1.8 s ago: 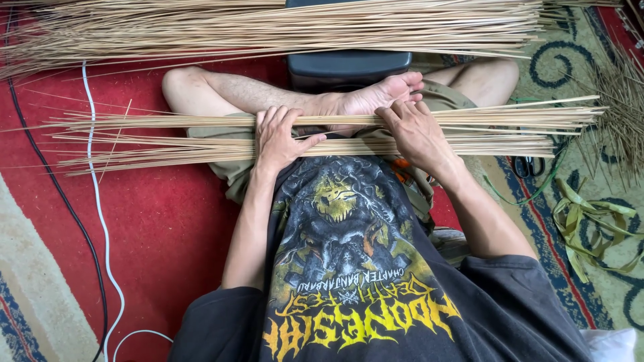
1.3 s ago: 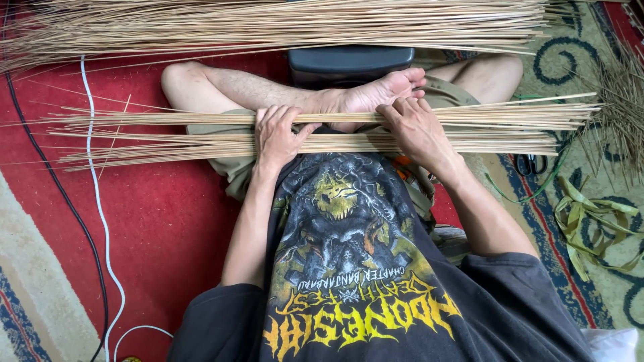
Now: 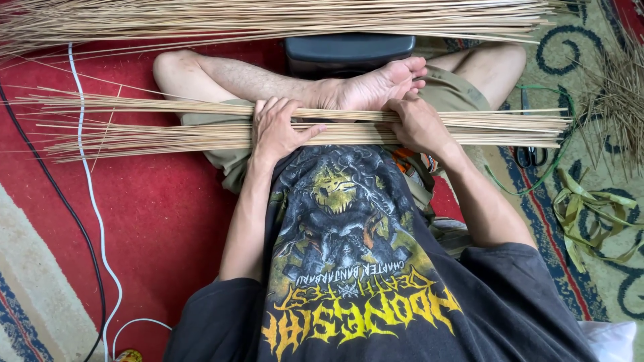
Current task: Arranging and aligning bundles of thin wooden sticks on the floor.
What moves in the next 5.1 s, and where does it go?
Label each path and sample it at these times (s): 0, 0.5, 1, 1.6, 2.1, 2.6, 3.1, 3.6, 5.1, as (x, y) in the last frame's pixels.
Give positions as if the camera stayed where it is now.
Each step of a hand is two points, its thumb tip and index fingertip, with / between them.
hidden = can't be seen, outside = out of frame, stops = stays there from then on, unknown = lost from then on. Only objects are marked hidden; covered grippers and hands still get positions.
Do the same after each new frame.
right hand: (387, 127)/(386, 114) (388, 122)/(387, 112) (386, 123)/(388, 110) (385, 129)/(386, 115) (383, 129)/(381, 116) (388, 127)/(385, 115) (395, 122)/(385, 109) (395, 113)/(383, 101) (384, 130)/(381, 112)

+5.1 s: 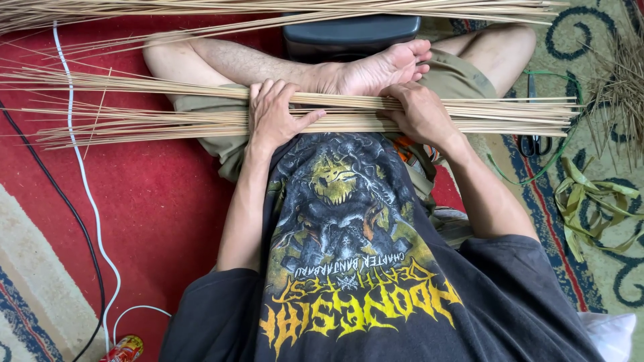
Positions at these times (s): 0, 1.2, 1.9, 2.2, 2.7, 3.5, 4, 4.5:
bundle of thin wooden sticks: (312, 99) (326, 95) (312, 100) (316, 99) (318, 101) stops
right hand: (384, 117)/(382, 98) (391, 105)/(392, 85) (387, 121)/(393, 106) (389, 115)/(392, 101) (394, 115)/(390, 100) (389, 111)/(388, 95) (393, 116)/(387, 103) (396, 114)/(388, 101)

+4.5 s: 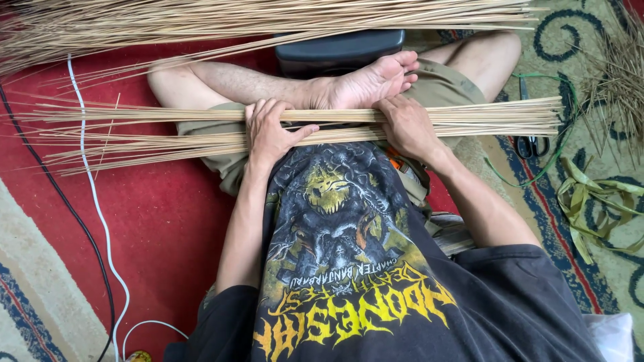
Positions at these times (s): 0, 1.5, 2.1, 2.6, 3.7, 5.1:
right hand: (388, 125)/(380, 113) (379, 119)/(380, 108) (378, 127)/(379, 117) (378, 124)/(381, 114) (381, 112)/(379, 104) (387, 117)/(380, 107)

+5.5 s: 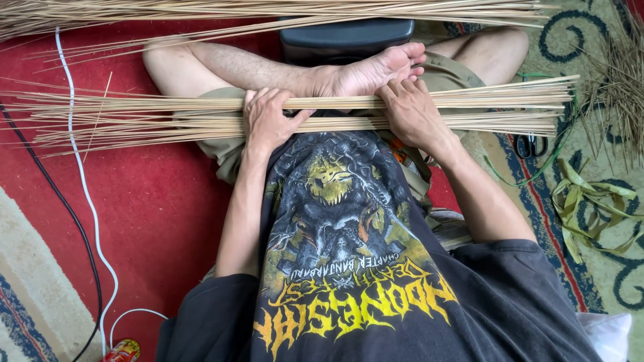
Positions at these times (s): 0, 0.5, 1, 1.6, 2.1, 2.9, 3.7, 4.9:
bundle of thin wooden sticks: (318, 103) (308, 102) (313, 105) (317, 104) (314, 102) (324, 103) (323, 102) (301, 103)
left hand: (310, 114)/(293, 102) (320, 112)/(292, 91) (321, 121)/(296, 100) (319, 120)/(297, 100) (318, 114)/(297, 99) (321, 116)/(296, 98) (318, 113)/(293, 98) (292, 106)/(283, 101)

